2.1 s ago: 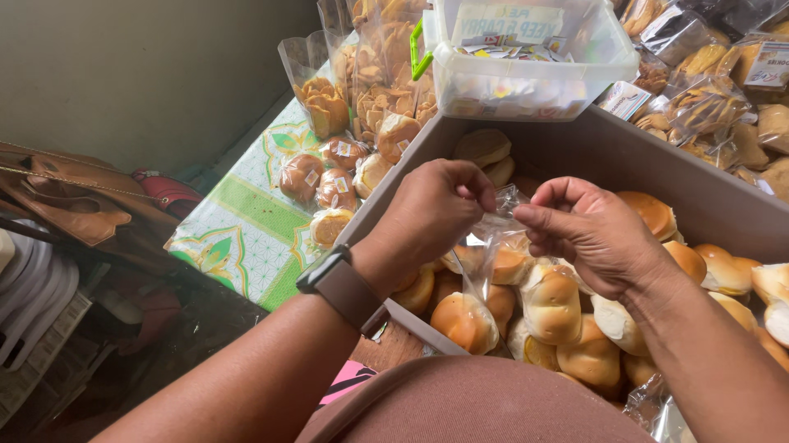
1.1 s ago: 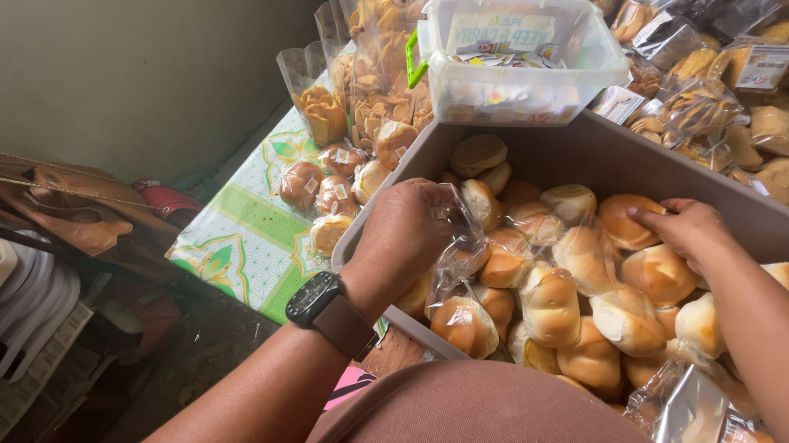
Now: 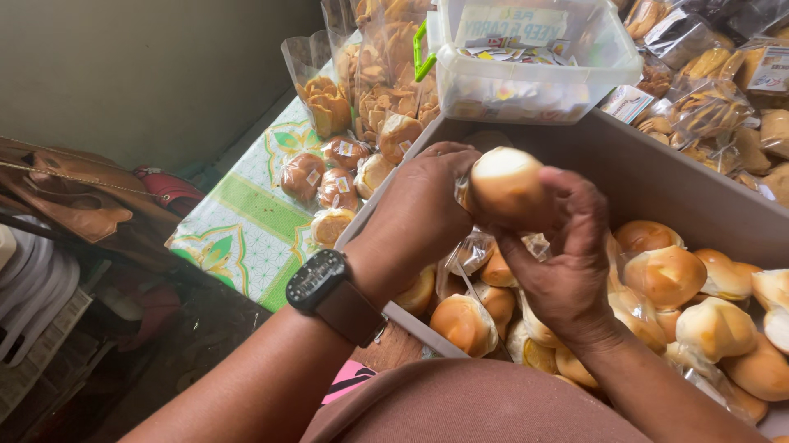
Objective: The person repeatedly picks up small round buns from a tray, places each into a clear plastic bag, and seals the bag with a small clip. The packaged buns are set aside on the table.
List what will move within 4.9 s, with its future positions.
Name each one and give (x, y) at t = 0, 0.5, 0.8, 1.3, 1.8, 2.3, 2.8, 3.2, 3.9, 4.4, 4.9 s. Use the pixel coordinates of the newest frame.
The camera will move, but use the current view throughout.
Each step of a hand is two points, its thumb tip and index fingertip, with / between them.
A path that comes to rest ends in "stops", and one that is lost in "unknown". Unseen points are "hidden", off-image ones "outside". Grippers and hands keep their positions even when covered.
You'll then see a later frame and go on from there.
clear plastic bag: (469, 246) (403, 196) (409, 188) (424, 184) (469, 201) (482, 200) (535, 183) (535, 185) (553, 176) (559, 163) (482, 197)
round golden-brown bun: (512, 191) (521, 174) (529, 172) (485, 195) (449, 214) (464, 202) (498, 184) (508, 184) (533, 186) (499, 196) (469, 205)
left hand: (482, 212)/(486, 161) (496, 200)/(505, 131) (502, 192)/(507, 114) (506, 212)/(543, 158) (531, 245)/(578, 186) (571, 281)/(631, 221) (451, 144)/(472, 159) (457, 144)/(477, 160) (473, 118)/(473, 128) (544, 177)/(554, 168) (581, 239)/(618, 196)
right hand: (490, 233)/(547, 173) (522, 205)/(551, 169) (500, 203)/(566, 160) (511, 201)/(497, 182) (502, 223)/(491, 194) (508, 214)/(519, 179) (559, 156)/(505, 149) (550, 187)/(524, 164) (573, 183)/(557, 140) (528, 209)/(535, 169) (584, 217)/(578, 170)

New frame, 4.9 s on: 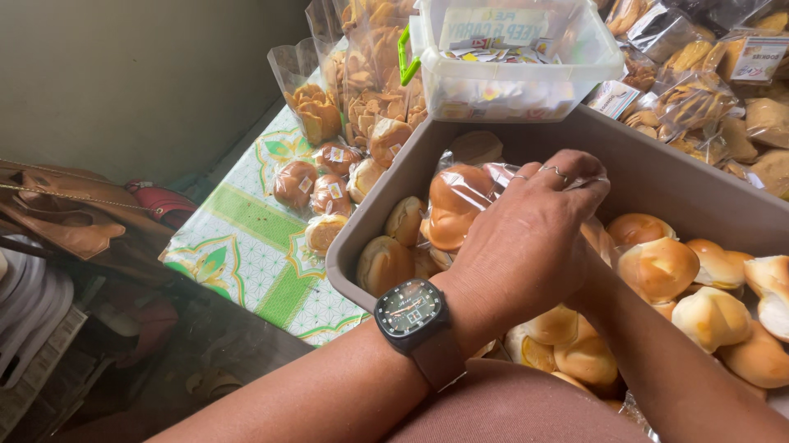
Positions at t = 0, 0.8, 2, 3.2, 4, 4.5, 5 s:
clear plastic bag: (475, 197) (495, 202) (485, 200) (494, 199) (463, 229) (483, 246) (553, 149)
round golden-brown bun: (461, 206) (467, 227) (464, 229) (470, 225) (461, 233) (481, 262) (557, 152)
small paper label: hidden hidden hidden (572, 79) hidden hidden (517, 124)
left hand: (572, 237)/(608, 193) (457, 187)/(477, 151) (449, 194)/(471, 160) (450, 182)/(476, 146) (482, 181)/(488, 167) (462, 200)/(439, 210) (510, 71)/(491, 68)
right hand: (576, 214)/(569, 168) (553, 29)/(534, 23) (488, 72)/(481, 63) (592, 52)/(582, 53) (478, 200)/(472, 180) (514, 186)/(526, 213) (656, 33)/(638, 57)

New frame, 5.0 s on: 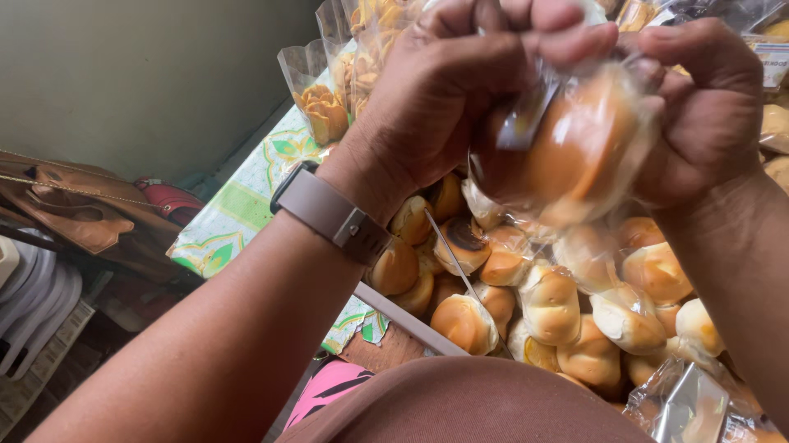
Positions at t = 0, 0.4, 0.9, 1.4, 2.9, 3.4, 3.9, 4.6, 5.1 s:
clear plastic bag: (561, 141) (526, 165) (515, 200) (504, 232) (492, 208) (487, 243) (494, 196) hidden hidden
round golden-brown bun: (565, 145) (528, 172) (518, 209) (504, 234) (492, 208) (487, 244) (495, 197) hidden hidden
small paper label: (524, 117) (495, 149) (478, 190) hidden hidden hidden hidden hidden hidden
left hand: (519, 62)/(500, 58) (486, 55)/(506, 61) (524, 149)/(508, 114) (524, 178)/(518, 131) (487, 184)/(466, 187) (490, 195)/(483, 199) (506, 153)/(498, 139) (503, 186)/(501, 151) (497, 195)/(504, 176)
right hand: (667, 24)/(649, 49) (607, 83)/(575, 86) (566, 137)/(565, 115) (543, 163)/(525, 154) (541, 190)/(535, 191) (543, 205)/(523, 219) (539, 163)/(535, 141) (517, 188)/(509, 178) (519, 203)/(498, 203)

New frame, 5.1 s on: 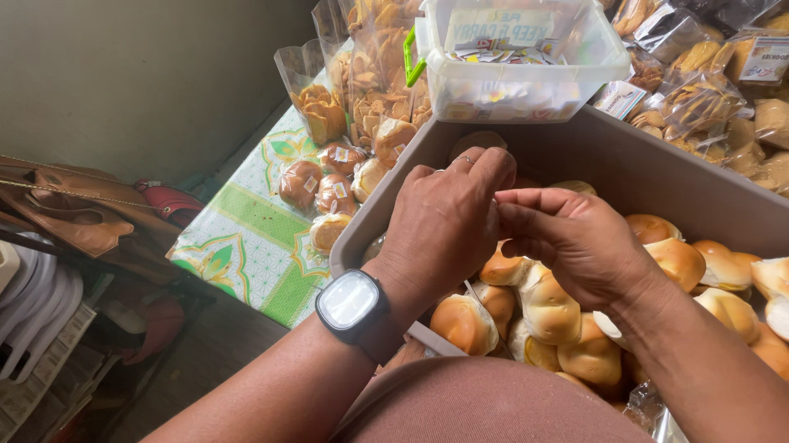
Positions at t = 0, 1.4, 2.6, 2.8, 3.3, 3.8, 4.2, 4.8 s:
clear plastic bag: hidden (506, 243) (354, 183) stops
clear plastic bag: hidden hidden (555, 229) (578, 202) (623, 156) (602, 157) (584, 169) (602, 161)
clear plastic bag: hidden hidden (566, 237) (584, 210) (644, 145) (633, 141) (606, 160) (636, 150)
left hand: (494, 200)/(500, 181) (505, 248)/(491, 241) (339, 183)/(332, 182) (351, 153)/(341, 143) (545, 195)/(553, 210) (521, 185)/(530, 197) (511, 181)/(522, 192) (516, 194)/(523, 197)
right hand: (515, 206)/(495, 207) (525, 210)/(532, 205) (582, 216)/(590, 207) (606, 179)/(599, 174) (653, 125)/(610, 115) (602, 157)/(587, 126) (581, 168)/(556, 133) (609, 160)/(596, 127)

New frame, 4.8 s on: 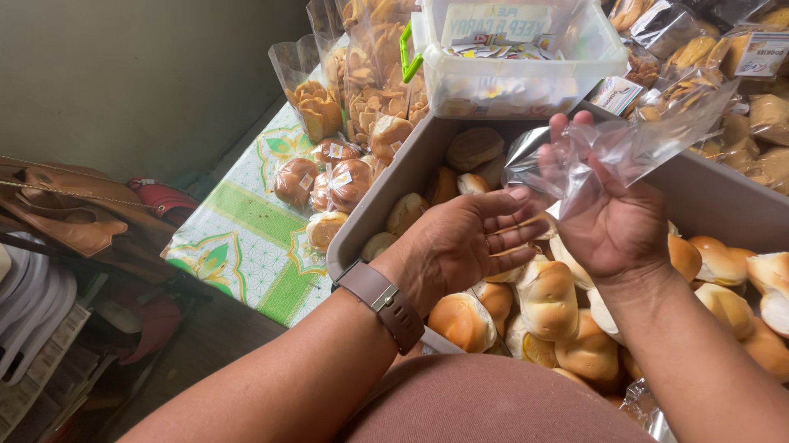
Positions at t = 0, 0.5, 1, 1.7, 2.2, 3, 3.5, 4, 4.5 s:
clear plastic bag: (598, 158) (493, 154) (488, 226) (441, 179) (434, 219) (463, 245) (447, 214) (430, 196) (452, 196)
clear plastic bag: hidden (512, 162) (497, 231) (618, 198) (644, 214) stops
pale oval bun: (473, 186) (473, 186) (473, 186) (473, 186) (473, 186) (473, 186) (475, 198) (529, 175) (501, 166)
left hand: (512, 190)/(519, 193) (445, 146)/(428, 146) (450, 200)/(454, 187) (352, 127)/(350, 124) (407, 169)/(391, 144) (416, 222)/(432, 219) (399, 211)/(415, 183) (387, 197)/(406, 158) (447, 206)/(458, 161)
right hand: (605, 156)/(592, 123) (627, 134)/(621, 126) (541, 211)/(545, 205) (697, 190)/(692, 184) (627, 189)/(633, 176) (498, 230)/(508, 230) (473, 199)/(489, 163) (565, 193)/(546, 150) (523, 205)/(521, 156)

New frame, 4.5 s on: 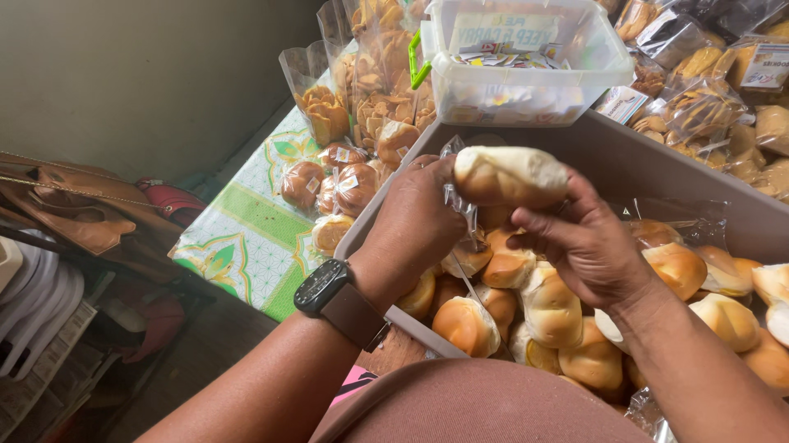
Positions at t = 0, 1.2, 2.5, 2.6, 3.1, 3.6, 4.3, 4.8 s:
clear plastic bag: (459, 203) hidden (468, 203) (493, 220) (502, 186) (503, 181) (516, 182) (503, 180)
pale oval bun: (510, 176) (503, 177) (446, 208) (449, 210) (465, 223) (464, 229) (479, 224) (485, 211)
small paper label: hidden hidden hidden hidden hidden (520, 43) (574, 114) hidden
left hand: (453, 213)/(465, 168) (477, 200)/(476, 139) (523, 237)/(568, 189) (483, 202)/(522, 155) (460, 196)/(486, 137) (462, 196)/(489, 138) (484, 186)/(502, 128) (522, 167)/(527, 118)
right hand: (529, 213)/(528, 165) (478, 203)/(518, 156) (493, 207)/(493, 180) (502, 199)/(500, 168) (528, 51)/(524, 45) (535, 40)/(540, 38) (593, 108)/(585, 99) (510, 184)/(506, 171)

